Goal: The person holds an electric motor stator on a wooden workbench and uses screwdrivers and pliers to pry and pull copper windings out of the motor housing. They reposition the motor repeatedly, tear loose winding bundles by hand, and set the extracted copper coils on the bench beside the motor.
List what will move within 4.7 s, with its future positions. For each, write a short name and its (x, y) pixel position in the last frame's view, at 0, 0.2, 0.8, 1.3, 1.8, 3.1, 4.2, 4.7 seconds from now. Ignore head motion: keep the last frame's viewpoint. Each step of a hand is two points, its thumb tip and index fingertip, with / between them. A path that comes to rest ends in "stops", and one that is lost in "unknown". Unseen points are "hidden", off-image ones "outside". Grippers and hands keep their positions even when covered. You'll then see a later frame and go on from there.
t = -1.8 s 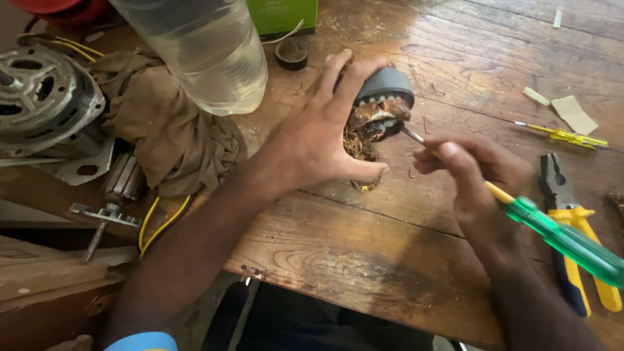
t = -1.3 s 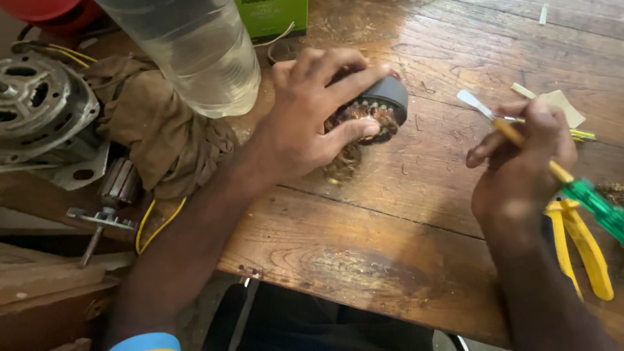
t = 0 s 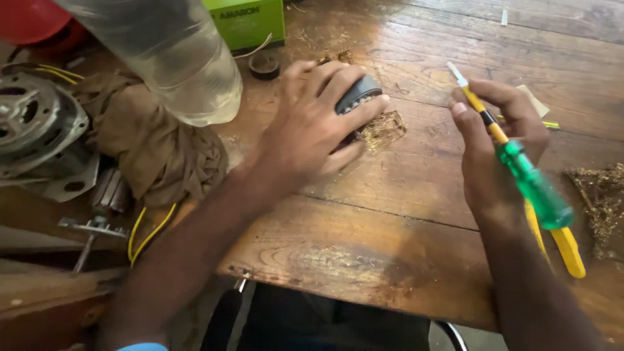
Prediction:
green-handled screwdriver: (507, 148) (532, 175) (437, 242) (417, 200) (417, 203) (405, 200) (424, 192) (403, 204)
left hand: (359, 148)/(377, 105) (388, 135)/(381, 104) (350, 169)/(378, 91) (372, 159)/(385, 90) (377, 163)/(389, 89) (380, 151)/(390, 81) (380, 161)/(390, 83) (384, 145)/(388, 80)
right hand: (461, 106)/(471, 89) (495, 105)/(514, 102) (391, 179)/(398, 186) (376, 170)/(369, 149) (374, 177)/(366, 155) (373, 168)/(360, 151) (377, 165)/(369, 150) (374, 170)/(361, 150)

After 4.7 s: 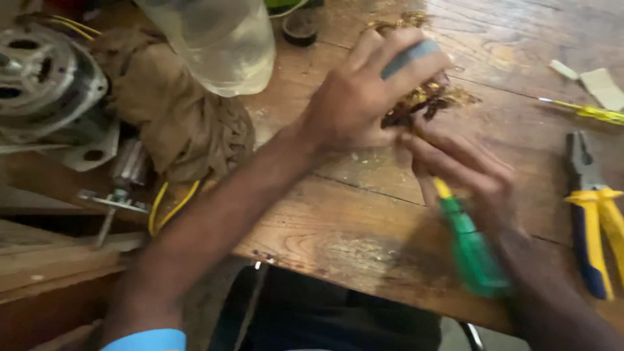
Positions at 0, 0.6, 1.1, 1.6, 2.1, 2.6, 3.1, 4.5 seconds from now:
motor stator with copper windings: (411, 78) (415, 75) (415, 77) (421, 76) (418, 72) (417, 75) (413, 80) (398, 66)
green-handled screwdriver: (448, 199) (417, 205) (529, 84) (464, 48) (521, 39) (588, 29) outside (478, 173)
left hand: (427, 130)/(447, 54) (424, 140)/(447, 49) (408, 135)/(450, 51) (402, 138)/(461, 43) (405, 127)/(452, 48) (402, 127)/(453, 53) (401, 140)/(455, 56) (393, 127)/(425, 25)
right hand: (416, 158)/(405, 135) (402, 173)/(395, 152) (484, 101)/(528, 68) (410, 98)/(490, 4) (439, 91)/(454, 53) (457, 103)/(444, 110) (622, 34)/outside (449, 145)/(445, 132)

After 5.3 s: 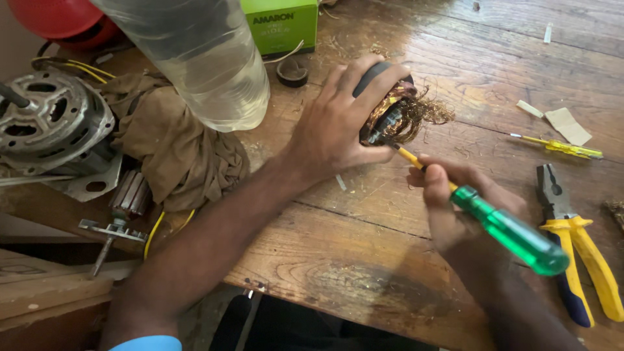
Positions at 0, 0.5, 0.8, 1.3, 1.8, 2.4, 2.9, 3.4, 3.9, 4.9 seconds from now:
motor stator with copper windings: (386, 103) (390, 106) (391, 107) (396, 106) (393, 100) (385, 103) (382, 106) (385, 112) (391, 117) (400, 113)
green-handled screwdriver: (460, 193) (482, 174) (483, 171) (478, 174) (445, 178) (573, 137) (551, 119) (472, 150) (452, 146) (452, 146)
small yellow tester screwdriver: (560, 146) (560, 146) (560, 146) (560, 146) (560, 146) (560, 146) (560, 146) (560, 146) (576, 108) (430, 181)
left hand: (391, 153)/(404, 67) (398, 157)/(408, 68) (398, 160)/(406, 70) (399, 155)/(421, 80) (409, 131)/(412, 64) (392, 157)/(401, 64) (386, 155)/(402, 68) (383, 158)/(409, 84) (379, 167)/(425, 100) (409, 176)/(432, 95)
right hand: (434, 168)/(426, 160) (459, 154)/(444, 153) (462, 151)/(447, 152) (455, 155)/(441, 151) (422, 162)/(416, 141) (576, 130)/(557, 139) (542, 109)/(537, 105) (471, 133)/(485, 113) (572, 128)/(583, 118) (410, 173)/(406, 153)

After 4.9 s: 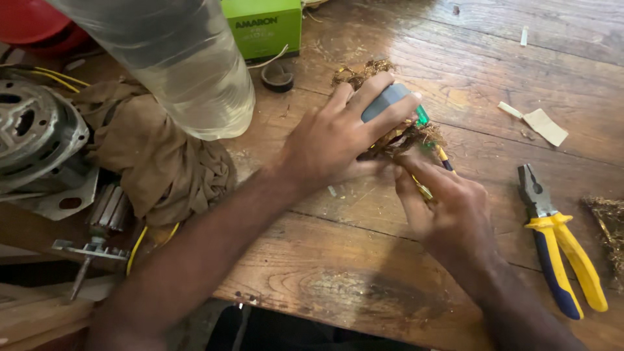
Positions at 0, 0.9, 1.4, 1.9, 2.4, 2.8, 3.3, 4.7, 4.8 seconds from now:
motor stator with copper windings: (387, 117) (385, 118) (374, 112) (368, 106) (368, 106) (375, 109) (377, 111) (390, 120) (389, 120)
small yellow tester screwdriver: (420, 185) (424, 184) (415, 177) (408, 162) (413, 163) (408, 173) (410, 175) (490, 144) (490, 144)
left hand: (397, 179)/(418, 99) (386, 168)/(412, 93) (380, 154)/(394, 71) (384, 150)/(379, 62) (382, 152)/(383, 61) (382, 157)/(388, 67) (387, 161)/(390, 73) (383, 165)/(411, 89) (384, 162)/(416, 90)
right hand: (399, 177)/(395, 157) (397, 172)/(394, 160) (389, 162)/(383, 150) (388, 156)/(384, 144) (390, 155)/(385, 140) (389, 166)/(387, 147) (388, 166)/(386, 150) (405, 129)/(425, 117) (410, 132)/(430, 134)

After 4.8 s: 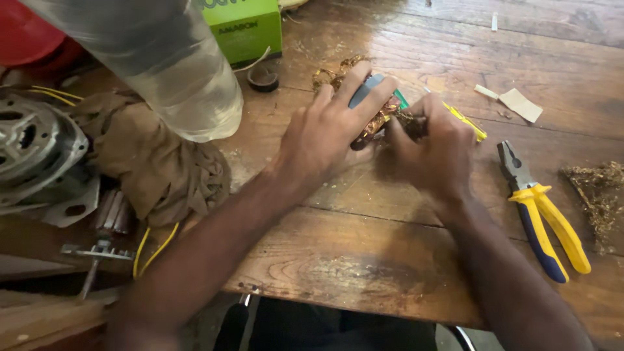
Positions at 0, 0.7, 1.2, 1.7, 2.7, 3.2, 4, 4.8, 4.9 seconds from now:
small yellow tester screwdriver: (462, 119) (462, 119) (462, 119) (462, 119) (416, 165) (399, 158) (417, 166) stops
left hand: (372, 151)/(393, 80) (363, 158)/(393, 84) (353, 160)/(393, 85) (360, 159)/(391, 85) (368, 161)/(387, 89) (374, 157)/(386, 86) (380, 159)/(389, 86) stops
right hand: (394, 120)/(413, 121) (372, 159)/(376, 136) (372, 158)/(369, 143) (392, 152)/(379, 142) (444, 168)/(420, 152) (388, 166)/(384, 145) (389, 156)/(389, 146) stops

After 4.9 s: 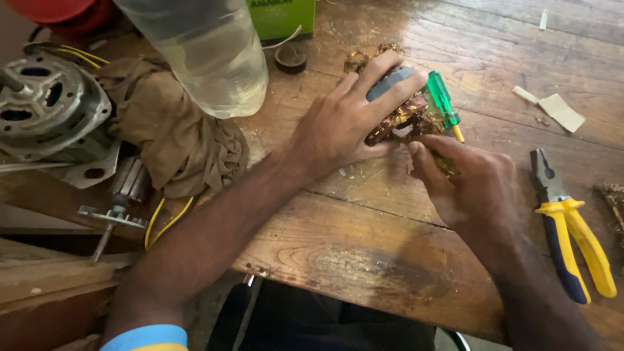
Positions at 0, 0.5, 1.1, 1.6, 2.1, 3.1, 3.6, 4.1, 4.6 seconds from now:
motor stator with copper windings: (395, 103) (395, 104) (395, 103) (389, 99) (379, 90) (380, 92) (380, 91) (377, 87) (378, 86)
small yellow tester screwdriver: (441, 162) (444, 163) (441, 167) (429, 167) (423, 157) (401, 135) (421, 151) (410, 137) (405, 133)
left hand: (402, 151)/(423, 77) (402, 149)/(423, 76) (400, 148)/(422, 78) (399, 138)/(407, 58) (391, 157)/(395, 47) (393, 139)/(394, 45) (389, 136)/(396, 46) (382, 131)/(387, 39) (386, 131)/(388, 42)
right hand: (416, 151)/(415, 143) (418, 148)/(419, 142) (412, 152)/(418, 140) (404, 148)/(405, 138) (406, 140)/(405, 133) (405, 143)/(399, 137) (417, 131)/(411, 134) (405, 133)/(400, 130) (412, 132)/(404, 139)

